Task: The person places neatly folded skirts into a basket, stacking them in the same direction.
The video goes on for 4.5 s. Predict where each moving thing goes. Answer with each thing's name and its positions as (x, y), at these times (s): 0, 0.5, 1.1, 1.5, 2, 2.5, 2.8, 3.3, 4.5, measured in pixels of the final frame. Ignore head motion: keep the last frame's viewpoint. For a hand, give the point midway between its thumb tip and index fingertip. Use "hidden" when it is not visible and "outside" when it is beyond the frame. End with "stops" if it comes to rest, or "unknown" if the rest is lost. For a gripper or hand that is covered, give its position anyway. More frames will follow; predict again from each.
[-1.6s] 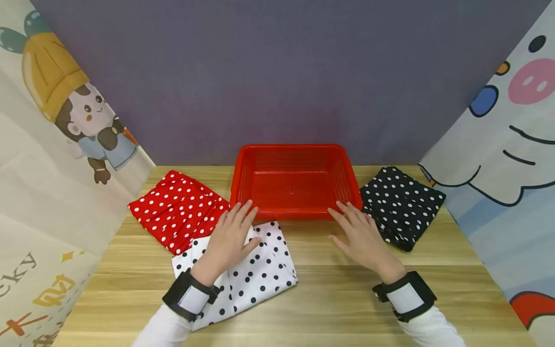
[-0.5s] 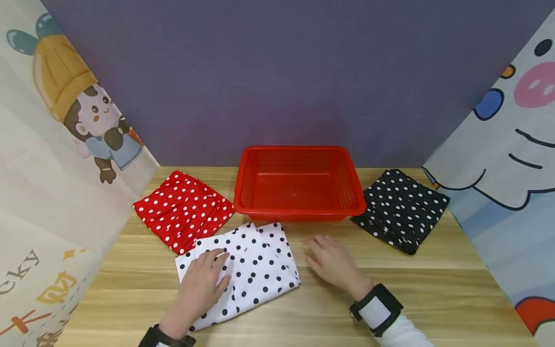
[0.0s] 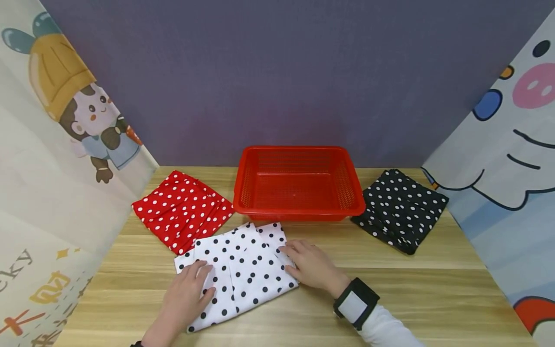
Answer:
white skirt with black polka dots: (240, 275) (240, 274) (251, 276) (265, 274) (280, 272) (291, 270) (297, 270) stops
left hand: (213, 282) (216, 289) (229, 289) (245, 285) (258, 279) (270, 277) (276, 275) (279, 275) (260, 263)
right hand: (284, 261) (279, 269) (293, 277) (307, 278) (321, 274) (331, 274) (337, 274) (340, 275) (346, 259)

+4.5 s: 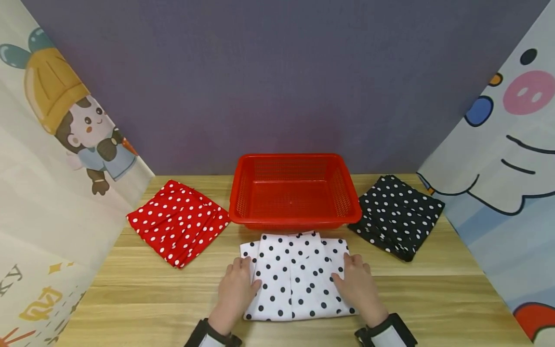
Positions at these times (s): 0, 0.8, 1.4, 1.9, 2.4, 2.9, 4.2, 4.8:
white skirt with black polka dots: (297, 278) (296, 278) (296, 277) (296, 280) (296, 283) (295, 271) (296, 215) (295, 197)
left hand: (256, 274) (255, 271) (257, 272) (256, 274) (254, 280) (249, 271) (256, 209) (256, 189)
right hand: (344, 267) (345, 268) (342, 268) (341, 267) (346, 275) (346, 266) (342, 206) (339, 185)

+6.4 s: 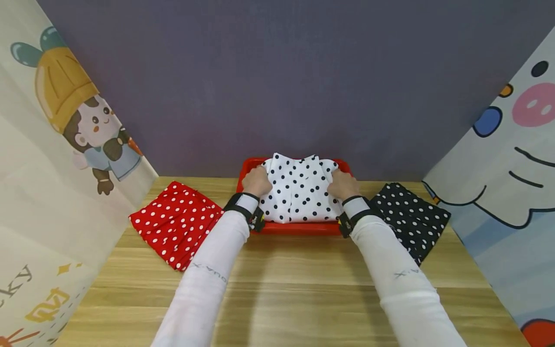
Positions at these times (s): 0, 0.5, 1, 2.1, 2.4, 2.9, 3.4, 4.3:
white skirt with black polka dots: (298, 190) (298, 195) (299, 198) (298, 202) stops
left hand: (266, 180) (269, 186) (271, 191) (275, 197) (274, 197) (269, 200) (264, 218) (249, 257)
right hand: (337, 181) (333, 193) (334, 201) (325, 197) (328, 196) (332, 204) (344, 220) (339, 258)

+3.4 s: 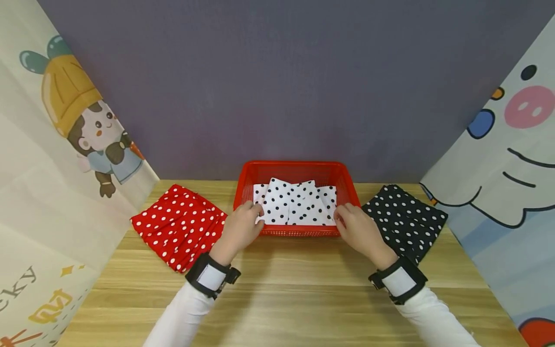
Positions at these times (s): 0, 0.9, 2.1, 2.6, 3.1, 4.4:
red skirt with white polka dots: (181, 227) (181, 227) (181, 227) (181, 227) (181, 226) (192, 256)
left hand: (263, 219) (248, 258) (205, 235) (187, 226) (183, 226) (191, 255)
right hand: (341, 221) (337, 258) (313, 276) (304, 272) (299, 272) (295, 274)

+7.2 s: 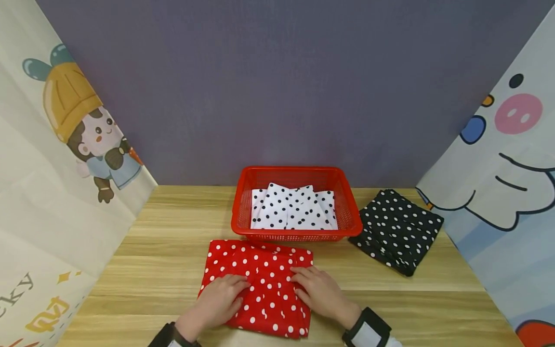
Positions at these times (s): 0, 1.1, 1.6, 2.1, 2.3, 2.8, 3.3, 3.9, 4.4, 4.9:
red skirt with white polka dots: (258, 287) (283, 288) (293, 287) stops
left hand: (248, 299) (252, 293) (261, 293) (263, 292) (264, 285) (260, 272) (253, 272) (256, 273) stops
right hand: (294, 290) (318, 283) (326, 282) (327, 281) (326, 277) (331, 267) (338, 268) stops

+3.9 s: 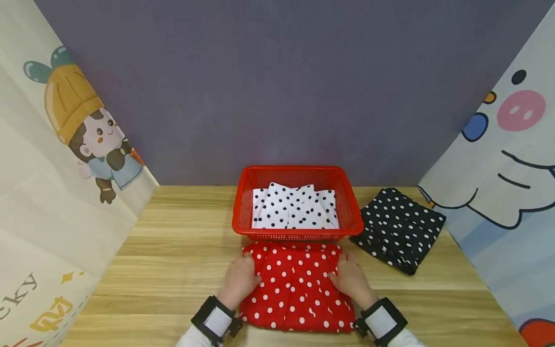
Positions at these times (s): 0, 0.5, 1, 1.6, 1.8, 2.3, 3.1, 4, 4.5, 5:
red skirt with white polka dots: (295, 287) (295, 287) (296, 289) (297, 291) (297, 288) (299, 268) (298, 238) (298, 205) (297, 193) (297, 192)
left hand: (257, 273) (260, 275) (259, 275) (257, 280) (257, 277) (257, 259) (257, 228) (260, 194) (260, 182) (262, 183)
right hand: (339, 270) (336, 271) (337, 271) (342, 275) (345, 273) (344, 255) (339, 224) (339, 187) (336, 176) (334, 175)

